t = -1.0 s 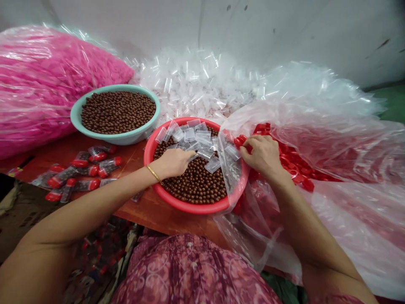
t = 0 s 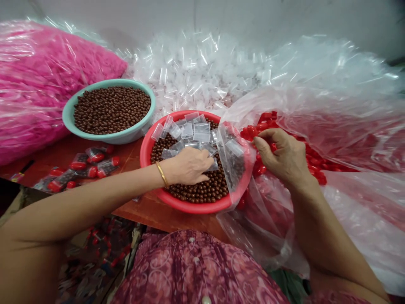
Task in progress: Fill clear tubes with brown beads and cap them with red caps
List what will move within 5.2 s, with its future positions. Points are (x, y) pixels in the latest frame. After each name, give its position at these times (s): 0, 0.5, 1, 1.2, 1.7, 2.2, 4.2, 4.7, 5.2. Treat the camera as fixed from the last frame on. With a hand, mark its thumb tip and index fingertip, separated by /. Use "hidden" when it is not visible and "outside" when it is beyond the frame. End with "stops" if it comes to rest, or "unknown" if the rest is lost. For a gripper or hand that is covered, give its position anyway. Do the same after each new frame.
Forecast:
clear plastic tube: (211, 165) (206, 160) (200, 154) (196, 155) (180, 161) (184, 161) (181, 163) (182, 168) (181, 169)
red cap: hidden (269, 140) (248, 135) (231, 138) (213, 148) (211, 148) (197, 153) (198, 159) (196, 162)
left hand: (206, 169)/(203, 165) (193, 170)/(191, 176) (205, 162)/(209, 158) (204, 164)/(204, 161) (198, 169)/(195, 167) (195, 169)/(192, 167) (195, 168)/(191, 167) (196, 171)/(192, 171) (196, 173)/(190, 173)
right hand: (255, 140)/(255, 141) (268, 139)/(267, 135) (249, 140)/(248, 143) (233, 142)/(225, 145) (198, 162)/(194, 152) (197, 156)/(203, 156) (198, 156)/(188, 148) (199, 167)/(186, 155) (198, 172)/(183, 158)

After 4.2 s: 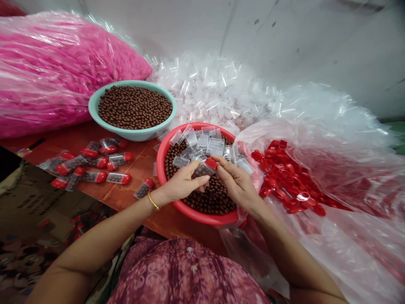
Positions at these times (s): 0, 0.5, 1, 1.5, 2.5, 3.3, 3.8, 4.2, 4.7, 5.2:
clear plastic tube: (202, 170) (203, 175) (202, 176) (207, 189) hidden hidden (119, 182) stops
red cap: (211, 164) (211, 169) (209, 172) (214, 188) hidden (130, 179) stops
clear plastic tube: hidden hidden hidden hidden hidden hidden (215, 166) (210, 175) (204, 173) (204, 178)
red cap: hidden hidden hidden hidden hidden (303, 183) (285, 173) (237, 160) (217, 166) (214, 170)
left hand: (213, 177)/(208, 176) (213, 180)/(207, 180) (212, 183)/(204, 181) (205, 193)/(201, 188) (180, 164)/(180, 165) (202, 182)/(199, 186) (217, 177)/(218, 168) (217, 185)/(218, 177) (214, 181)/(211, 180) (210, 189)/(211, 181)
right hand: (218, 167)/(207, 157) (215, 177)/(204, 163) (214, 182)/(201, 166) (209, 158)/(195, 156) (282, 178)/(279, 177) (299, 191)/(295, 186) (285, 179)/(274, 178) (235, 174)/(226, 164) (219, 173)/(212, 170) unknown

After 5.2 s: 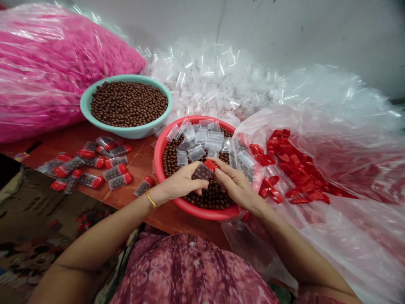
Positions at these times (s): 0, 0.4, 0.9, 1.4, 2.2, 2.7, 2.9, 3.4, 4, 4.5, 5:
clear plastic tube: (202, 173) (205, 176) (204, 176) (203, 173) (203, 174) (201, 173) (206, 179) (204, 187) hidden hidden (94, 161)
red cap: (213, 165) (211, 168) (210, 169) (208, 165) (208, 168) (205, 166) (213, 176) (211, 186) hidden hidden (96, 171)
clear plastic tube: hidden hidden hidden hidden hidden hidden (183, 159) (183, 159) (183, 159) (198, 162) (215, 165)
red cap: hidden hidden hidden hidden hidden hidden hidden hidden hidden (287, 200) (303, 182)
left hand: (209, 185)/(210, 176) (211, 186)/(210, 180) (211, 186)/(211, 177) (209, 181)/(209, 173) (206, 183)/(202, 180) (201, 182)/(199, 179) (206, 190)/(204, 186) (205, 195)/(205, 189) (124, 151)/(119, 144) (188, 163)/(187, 166) (214, 172)/(219, 167)

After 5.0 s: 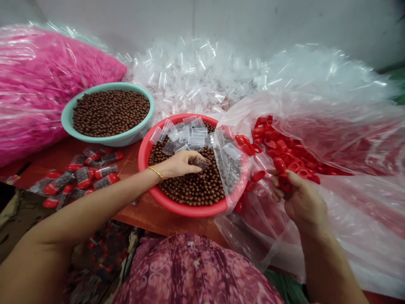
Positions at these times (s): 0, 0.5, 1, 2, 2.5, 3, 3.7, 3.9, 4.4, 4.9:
clear plastic tube: (201, 163) (197, 174) (191, 171) (188, 168) (185, 169) (144, 172) (79, 176) stops
red cap: (280, 169) (218, 146) (196, 156) (197, 159) (191, 161) (154, 169) (86, 182) stops
clear plastic tube: hidden hidden hidden hidden hidden (192, 155) (198, 162) stops
red cap: hidden hidden hidden hidden (250, 179) (252, 182) (254, 184) (255, 185) (260, 183) (251, 165)
left hand: (201, 170)/(206, 164) (198, 184)/(205, 175) (192, 176)/(196, 175) (189, 168)/(187, 174) (185, 170)/(184, 170) unknown
right hand: (283, 172)/(269, 173) (211, 163)/(205, 155) (193, 169)/(179, 157) (183, 188)/(184, 151) (176, 184)/(179, 153) (260, 181)/(251, 174) (260, 184)/(252, 178) (260, 184)/(252, 178) (265, 185)/(258, 178) (257, 156)/(257, 161)

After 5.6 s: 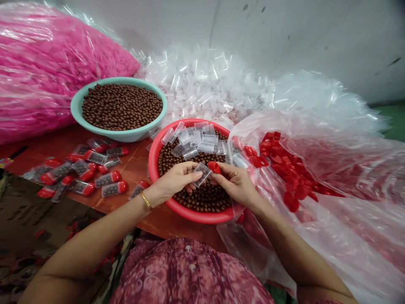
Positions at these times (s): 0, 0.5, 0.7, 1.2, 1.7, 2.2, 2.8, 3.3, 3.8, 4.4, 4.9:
clear plastic tube: (201, 175) (202, 175) (199, 175) (196, 181) (202, 196) (118, 178) (106, 178) (95, 178) stops
red cap: (215, 167) (209, 168) (206, 167) (203, 175) (210, 193) (126, 170) (105, 171) stops
clear plastic tube: hidden hidden hidden hidden (188, 175) (188, 175) (188, 178) (198, 173) (212, 167) (206, 175) (202, 179)
red cap: hidden hidden hidden hidden hidden hidden (269, 178) (272, 183) (262, 175) (213, 165) (211, 173)
left hand: (206, 175)/(206, 173) (204, 178)/(206, 173) (202, 176)/(205, 174) (198, 185)/(199, 182) (199, 201)/(200, 194) (134, 174)/(127, 170) (190, 173)/(193, 176) (203, 173)/(200, 176) (212, 176)/(218, 171) (210, 183)/(212, 178) (209, 185)/(203, 184)
right hand: (211, 174)/(208, 169) (213, 170)/(202, 166) (210, 173)/(197, 168) (205, 183)/(194, 173) (206, 158)/(182, 150) (244, 151)/(243, 149) (266, 171)/(274, 169) (274, 182)/(286, 183) (268, 171)/(274, 176) (218, 171)/(208, 164) (214, 183)/(203, 167)

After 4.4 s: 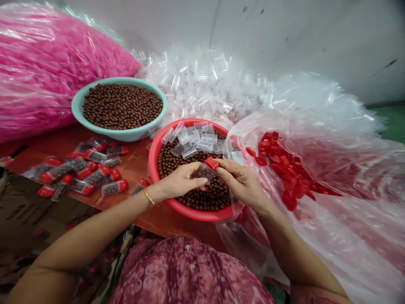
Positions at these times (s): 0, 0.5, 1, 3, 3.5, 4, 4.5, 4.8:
clear plastic tube: (205, 173) (201, 177) (203, 188) (90, 174) stops
red cap: (212, 164) (210, 172) (216, 187) (104, 169) stops
clear plastic tube: hidden hidden hidden (207, 165) (213, 167) (205, 165) (186, 158) (189, 163)
red cap: hidden hidden hidden (273, 182) (235, 161) (215, 168) (198, 178) (210, 161)
left hand: (209, 182)/(211, 177) (208, 184)/(202, 183) (210, 198)/(203, 193) (206, 171)/(205, 170) (218, 178)/(220, 167) (208, 177)/(211, 165) (195, 168)/(192, 159) (199, 173)/(195, 164)
right hand: (216, 170)/(207, 163) (213, 181)/(202, 166) (220, 147)/(196, 151) (289, 167)/(275, 175) (253, 160)/(245, 151) (220, 168)/(212, 160) (208, 181)/(206, 181) (211, 170)/(210, 174)

